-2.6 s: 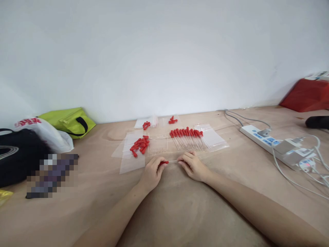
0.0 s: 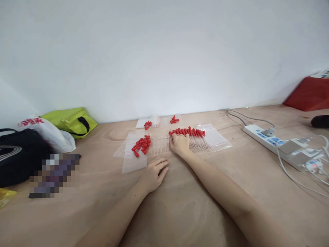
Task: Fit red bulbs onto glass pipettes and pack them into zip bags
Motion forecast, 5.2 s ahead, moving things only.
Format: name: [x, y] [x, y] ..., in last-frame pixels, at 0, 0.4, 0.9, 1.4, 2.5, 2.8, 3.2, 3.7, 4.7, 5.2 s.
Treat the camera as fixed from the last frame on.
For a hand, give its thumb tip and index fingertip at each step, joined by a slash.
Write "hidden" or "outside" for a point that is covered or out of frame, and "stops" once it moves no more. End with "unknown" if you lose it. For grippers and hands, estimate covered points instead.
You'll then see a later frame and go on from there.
red rubber bulb: [136, 154] [136, 154] [136, 152] [156, 158] [167, 164] [168, 166] [169, 167] [168, 169] [172, 134] hidden
glass pipette: hidden hidden [177, 147] [178, 153] [175, 163] [176, 165] [175, 166] [174, 167] [176, 141] hidden
left hand: [167, 168]/[171, 164] [164, 164]/[165, 161] [140, 153]/[134, 153] [153, 160]/[157, 160] [168, 165]/[170, 164] [169, 167]/[172, 168] [170, 168]/[171, 169] [171, 169]/[171, 171] [165, 165]/[168, 161] [166, 165]/[169, 161]
right hand: [173, 140]/[173, 140] [171, 142]/[171, 144] [179, 147]/[182, 149] [186, 155]/[183, 155] [181, 163]/[178, 164] [181, 162]/[175, 163] [180, 164]/[176, 165] [176, 167]/[174, 169] [175, 139]/[175, 138] [170, 139]/[172, 141]

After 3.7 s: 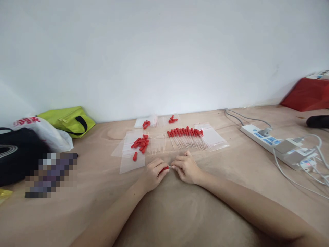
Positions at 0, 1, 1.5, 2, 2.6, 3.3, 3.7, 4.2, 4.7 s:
red rubber bulb: [166, 168] [170, 134] hidden hidden hidden hidden hidden hidden hidden
glass pipette: [172, 167] [174, 140] hidden hidden hidden hidden hidden hidden hidden
red rubber bulb: [135, 156] [135, 156] [135, 156] [135, 155] [163, 162] [166, 162] [167, 165] [166, 168] [166, 169]
glass pipette: hidden hidden hidden hidden [176, 152] [174, 161] [173, 163] [173, 165] [172, 168]
left hand: [168, 169]/[169, 171] [163, 164]/[166, 160] [163, 164]/[166, 161] [137, 153]/[133, 152] [165, 163]/[166, 162] [166, 163]/[168, 162] [166, 165]/[168, 167] [169, 168]/[167, 170] [169, 170]/[168, 171]
right hand: [173, 166]/[172, 169] [173, 139]/[173, 138] [168, 139]/[170, 140] [168, 142]/[170, 143] [182, 154]/[178, 154] [181, 161]/[173, 161] [182, 162]/[173, 162] [178, 165]/[174, 166] [174, 167]/[173, 170]

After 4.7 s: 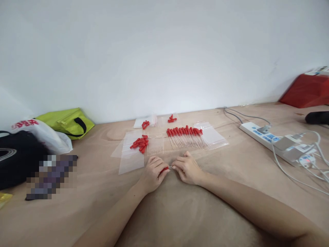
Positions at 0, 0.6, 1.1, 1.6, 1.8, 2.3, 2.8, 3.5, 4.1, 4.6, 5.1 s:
red rubber bulb: [166, 169] [172, 140] [184, 131] hidden hidden hidden hidden hidden hidden hidden hidden
glass pipette: [172, 167] [178, 147] [188, 138] hidden hidden hidden hidden hidden hidden hidden hidden
red rubber bulb: hidden hidden hidden hidden [137, 152] [151, 151] [162, 161] [163, 161] [165, 166] [164, 167] [164, 169]
glass pipette: hidden hidden hidden hidden hidden [167, 145] [175, 158] [172, 160] [173, 164] [171, 165] [170, 167]
left hand: [169, 169]/[169, 171] [161, 162]/[161, 158] [163, 164]/[163, 164] [150, 152]/[148, 154] [143, 151]/[140, 152] [148, 154]/[148, 154] [163, 164]/[163, 161] [163, 162]/[166, 162] [166, 166]/[166, 169] [165, 167]/[166, 169] [166, 169]/[166, 171]
right hand: [174, 166]/[173, 170] [180, 149]/[179, 150] [185, 135]/[187, 134] [162, 145]/[165, 146] [166, 144]/[168, 145] [171, 148]/[173, 150] [179, 160]/[181, 158] [177, 159]/[178, 160] [175, 162]/[177, 163] [174, 164]/[177, 167] [171, 166]/[173, 169]

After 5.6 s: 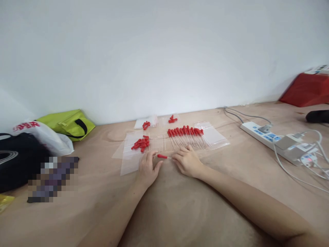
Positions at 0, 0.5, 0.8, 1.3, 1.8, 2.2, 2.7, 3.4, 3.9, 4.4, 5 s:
red rubber bulb: [162, 156] [166, 134] stops
glass pipette: [172, 158] [172, 152] [172, 148] [172, 142] stops
red rubber bulb: hidden hidden hidden hidden hidden hidden hidden [160, 162] [163, 162] [166, 167] [165, 171]
glass pipette: hidden hidden hidden hidden [182, 146] [181, 146] [182, 146] [172, 157] [173, 161] [173, 164] [173, 168]
clear zip bag: [133, 154] [133, 154] [133, 154] [133, 152] [138, 157] [141, 159] stops
left hand: [160, 161]/[159, 155] [161, 162]/[161, 163] [161, 162]/[160, 162] [142, 141]/[142, 137] [150, 139]/[150, 139] [149, 138]/[148, 139] unknown
right hand: [175, 160]/[173, 160] [168, 141]/[168, 140] [166, 141]/[168, 142] [169, 144]/[171, 144] [186, 150]/[189, 152] [184, 150]/[187, 153] [185, 150]/[187, 152] [180, 160]/[176, 160] [179, 161]/[176, 162] [180, 162]/[175, 163] [177, 167]/[177, 171]

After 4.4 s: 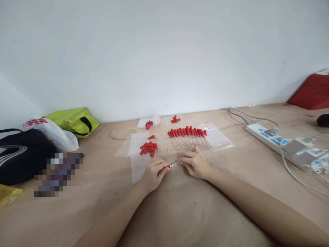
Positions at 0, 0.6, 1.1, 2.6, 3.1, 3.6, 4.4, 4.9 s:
red rubber bulb: [151, 137] [151, 137] [151, 137] [152, 130] [167, 164] [166, 164] [170, 168] [170, 170]
glass pipette: hidden hidden hidden hidden [183, 151] [177, 162] [177, 166] [178, 168]
left hand: [169, 167]/[171, 169] [171, 171]/[171, 172] [167, 165]/[168, 159] [153, 134]/[154, 131] [170, 168]/[164, 169] [170, 166]/[169, 161] [171, 169]/[174, 169] [173, 172]/[174, 172]
right hand: [182, 162]/[177, 163] [179, 167]/[179, 171] [179, 161]/[181, 163] [173, 143]/[173, 145] [190, 155]/[184, 153] [184, 163]/[180, 163] [183, 164]/[179, 165] [183, 167]/[183, 170]

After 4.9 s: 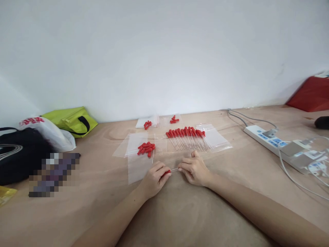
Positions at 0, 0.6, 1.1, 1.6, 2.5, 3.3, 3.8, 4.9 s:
red rubber bulb: [168, 172] [167, 168] [189, 131] hidden hidden hidden hidden hidden
glass pipette: [175, 169] [172, 167] [192, 138] hidden hidden hidden hidden hidden
red rubber bulb: hidden hidden hidden hidden [148, 153] [152, 154] [159, 163] [167, 168]
glass pipette: hidden hidden hidden hidden [162, 156] [171, 159] [179, 155] [175, 165]
left hand: [170, 173]/[172, 173] [168, 170]/[170, 169] [168, 172]/[170, 172] [160, 163]/[160, 166] [151, 155]/[151, 152] [154, 156]/[152, 157] [162, 163]/[164, 163] [169, 168]/[172, 169]
right hand: [181, 169]/[180, 172] [175, 169]/[177, 172] [188, 135]/[188, 134] [166, 147]/[169, 149] [161, 158]/[165, 161] [174, 162]/[177, 161] [183, 157]/[181, 157] [179, 165]/[173, 165]

